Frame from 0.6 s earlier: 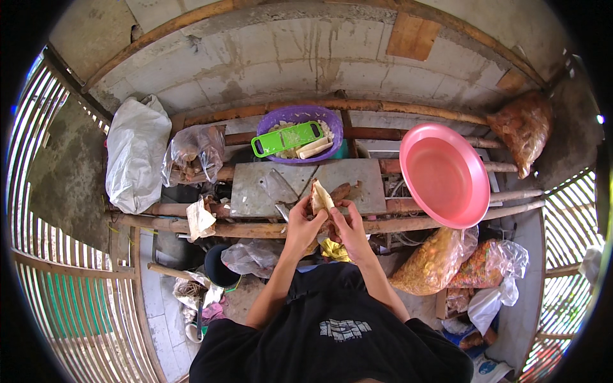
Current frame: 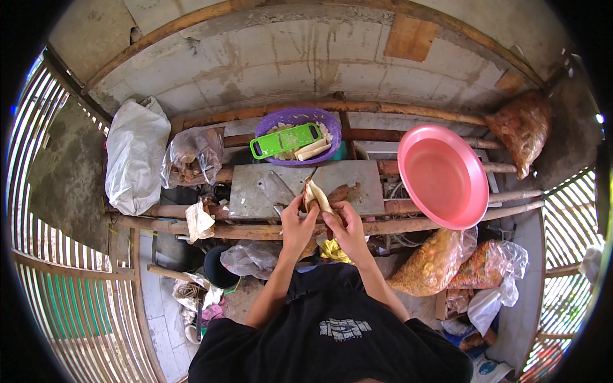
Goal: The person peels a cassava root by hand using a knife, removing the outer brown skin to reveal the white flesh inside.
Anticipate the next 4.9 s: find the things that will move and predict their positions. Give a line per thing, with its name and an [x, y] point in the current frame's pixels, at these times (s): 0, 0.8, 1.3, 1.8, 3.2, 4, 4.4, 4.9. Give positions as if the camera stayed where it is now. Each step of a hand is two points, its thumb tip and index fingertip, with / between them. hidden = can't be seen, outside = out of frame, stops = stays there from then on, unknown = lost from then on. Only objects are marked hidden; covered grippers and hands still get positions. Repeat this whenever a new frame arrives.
partly peeled cassava root: [321, 203] [323, 211] [324, 212] [323, 211] [318, 209] [318, 212] [322, 212] [319, 218]
strip of brown cassava peel: hidden [300, 205] [300, 208] [295, 208] [290, 205] [287, 209] stops
left hand: [314, 206]/[312, 198] [310, 207]/[302, 194] [308, 203]/[305, 192] [305, 201]/[303, 195] [298, 201]/[298, 197] [296, 202]/[297, 198] [300, 200]/[300, 196] [300, 206]/[298, 202]
right hand: [325, 218]/[328, 212] [323, 228]/[330, 224] [324, 230]/[331, 218] [330, 226]/[328, 205] [326, 224]/[321, 207] [324, 226]/[323, 209] [322, 227]/[326, 210] [318, 232]/[315, 226]

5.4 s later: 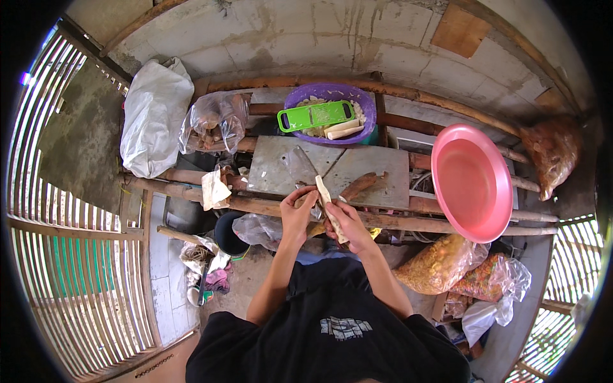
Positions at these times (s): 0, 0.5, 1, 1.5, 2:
partly peeled cassava root: [330, 209] [340, 198] [331, 203] [323, 199] [314, 199]
strip of brown cassava peel: [301, 201] [317, 199] [311, 204] [302, 203] [271, 192]
left hand: [316, 194]/[316, 191] [331, 196]/[330, 190] [324, 204]/[321, 198] [314, 201]/[312, 196] [279, 192]/[276, 186]
right hand: [327, 209]/[325, 216] [341, 191]/[333, 198] [332, 198]/[326, 208] [322, 192]/[317, 201] [313, 193]/[309, 204]

